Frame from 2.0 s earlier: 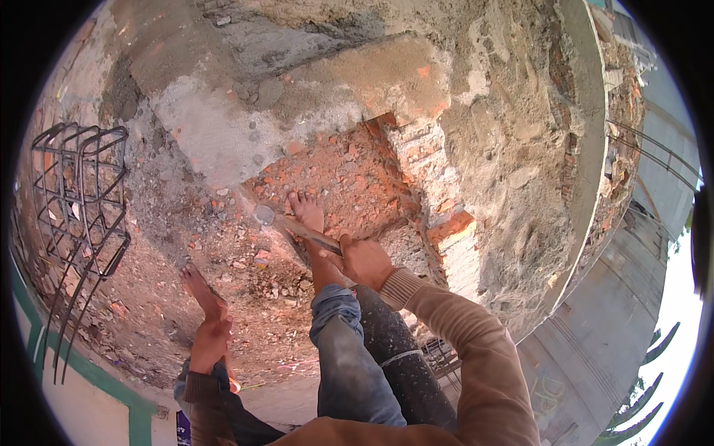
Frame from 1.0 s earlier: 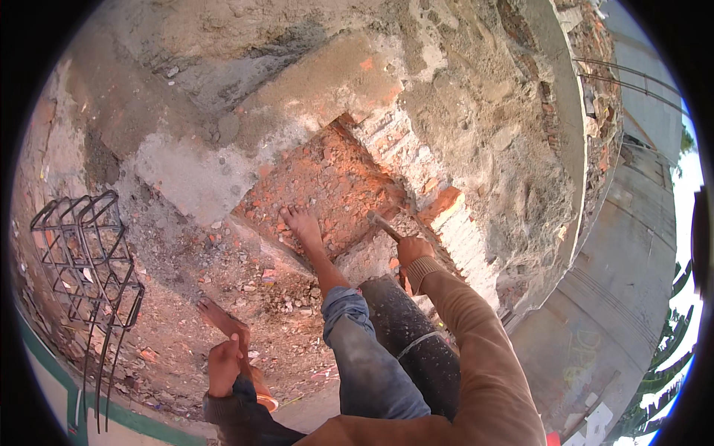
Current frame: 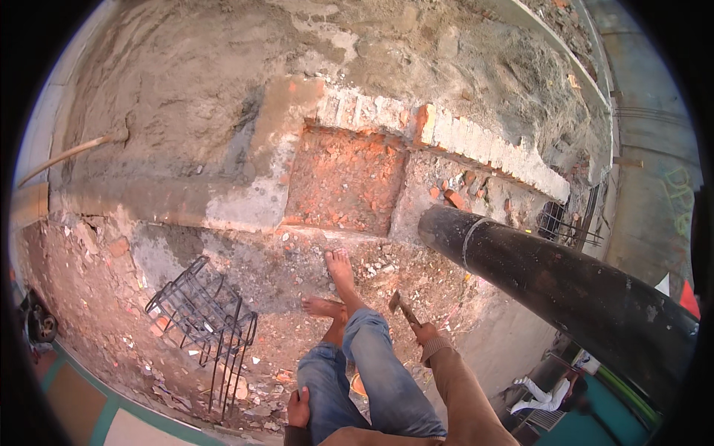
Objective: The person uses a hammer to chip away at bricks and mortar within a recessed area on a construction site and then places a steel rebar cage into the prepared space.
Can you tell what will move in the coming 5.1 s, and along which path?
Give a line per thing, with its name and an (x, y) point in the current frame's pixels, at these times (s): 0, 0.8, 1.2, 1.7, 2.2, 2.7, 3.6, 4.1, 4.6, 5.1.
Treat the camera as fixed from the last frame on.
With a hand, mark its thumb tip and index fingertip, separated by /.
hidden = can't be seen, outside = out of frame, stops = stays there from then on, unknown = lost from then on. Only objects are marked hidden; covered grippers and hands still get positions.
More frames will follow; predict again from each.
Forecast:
wooden-handled hammer: (408, 316) (426, 280) (426, 280) (426, 280) (426, 280) (426, 280) (426, 280) hidden hidden hidden
left hand: (303, 386)/(301, 388) (308, 317)/(298, 304) (293, 305)/(272, 283) (286, 277)/(269, 261) (294, 282)/(280, 262) (302, 297)/(286, 277) (305, 298)/(286, 279) (311, 297)/(290, 279) (254, 338)/(254, 335) (235, 385)/(221, 382)
right hand: (412, 324)/(418, 336) (376, 227)/(387, 218) (372, 154)/(398, 148) (353, 156)/(362, 148) (380, 175)/(388, 172) (364, 205)/(377, 190) (373, 221)/(371, 214) (378, 218)/(377, 216) (330, 188)/(331, 183) (194, 280)/(192, 265)

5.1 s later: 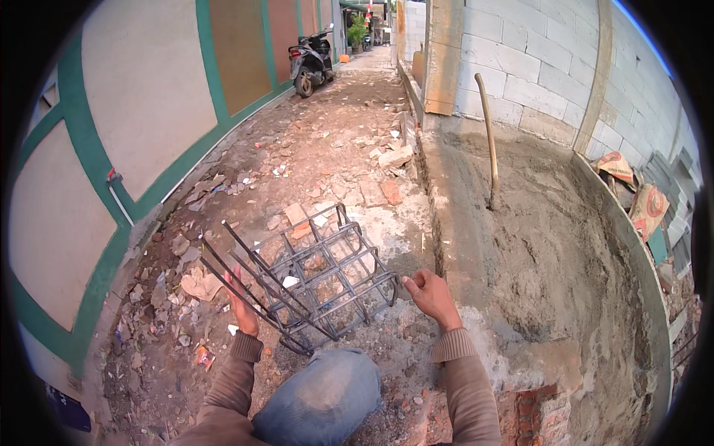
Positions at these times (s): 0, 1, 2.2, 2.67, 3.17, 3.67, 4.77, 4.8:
steel rebar cage: (324, 273) (327, 280) (437, 259) (526, 357) (525, 441) outside outside outside
left hand: (231, 290)/(237, 270) (251, 293)/(249, 293) (394, 320)/(345, 307) (558, 444)/(539, 407) unknown
right hand: (410, 283)/(422, 283) (336, 260)/(355, 264) (505, 262)/(486, 272) (594, 347)/(576, 374) outside outside outside outside

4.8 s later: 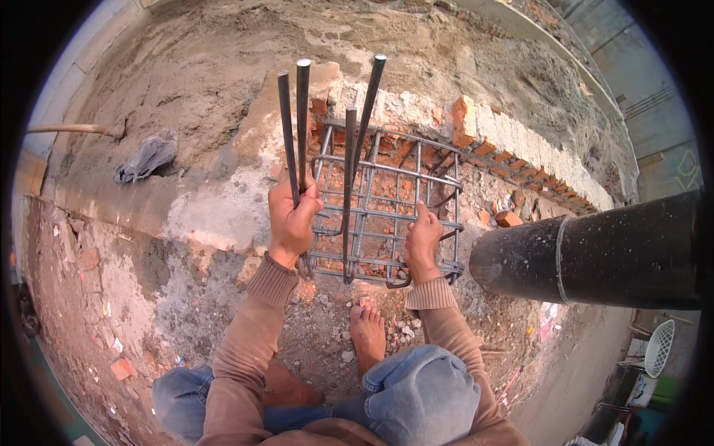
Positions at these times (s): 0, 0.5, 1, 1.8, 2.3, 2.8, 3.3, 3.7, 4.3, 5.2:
steel rebar cage: (385, 204) (363, 198) (369, 196) (365, 197) (365, 197) (349, 200) (361, 200) (361, 195) (372, 186) (367, 195)
left hand: (314, 195)/(305, 203) (285, 227)/(281, 221) (279, 228)/(279, 222) (268, 219)/(267, 228) (282, 220)/(279, 198) (250, 224)/(283, 193) (265, 193)/(284, 215) (251, 193)/(270, 217) (221, 203)/(250, 229) (276, 211)/(289, 233)
right hand: (419, 206)/(410, 217) (392, 212)/(389, 219) (389, 212)/(386, 218) (382, 214)/(383, 213) (386, 215)/(383, 219) (383, 232)/(408, 219) (431, 224)/(427, 232) (428, 226)/(425, 229) (440, 224)/(435, 229) (440, 223)/(436, 230)

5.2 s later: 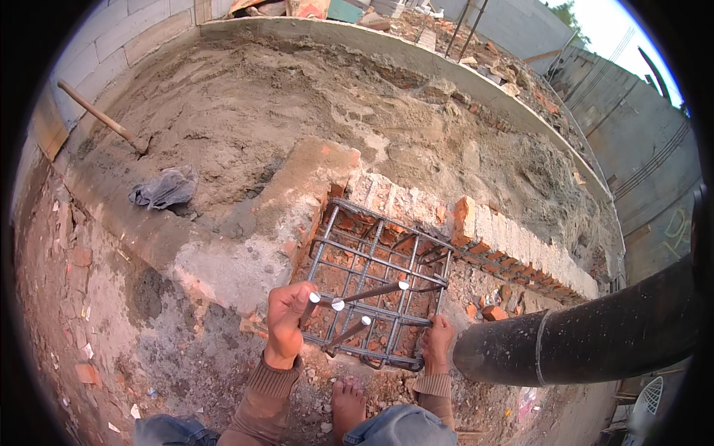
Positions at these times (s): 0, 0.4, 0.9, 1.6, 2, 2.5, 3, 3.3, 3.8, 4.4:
steel rebar cage: (374, 284) (372, 282) (379, 281) (383, 284) (380, 285) (378, 288) (380, 288) (381, 289) (382, 288) (409, 312)
left hand: (300, 291)/(305, 310) (298, 284)/(310, 300) (295, 283)/(306, 302) (288, 276)/(303, 295) (274, 276)/(294, 299) (268, 268)/(290, 294) (267, 292)/(290, 308) (267, 269)/(291, 295) (275, 276)/(295, 302) (166, 285)/(208, 326)
right hand: (434, 313)/(429, 319) (438, 313)/(433, 319) (445, 312)/(439, 317) (443, 313)/(437, 318) (442, 312)/(437, 319) (442, 310)/(438, 316) (443, 313)/(439, 319) (443, 312)/(439, 316) (439, 314)/(435, 319) (469, 317)/(466, 321)

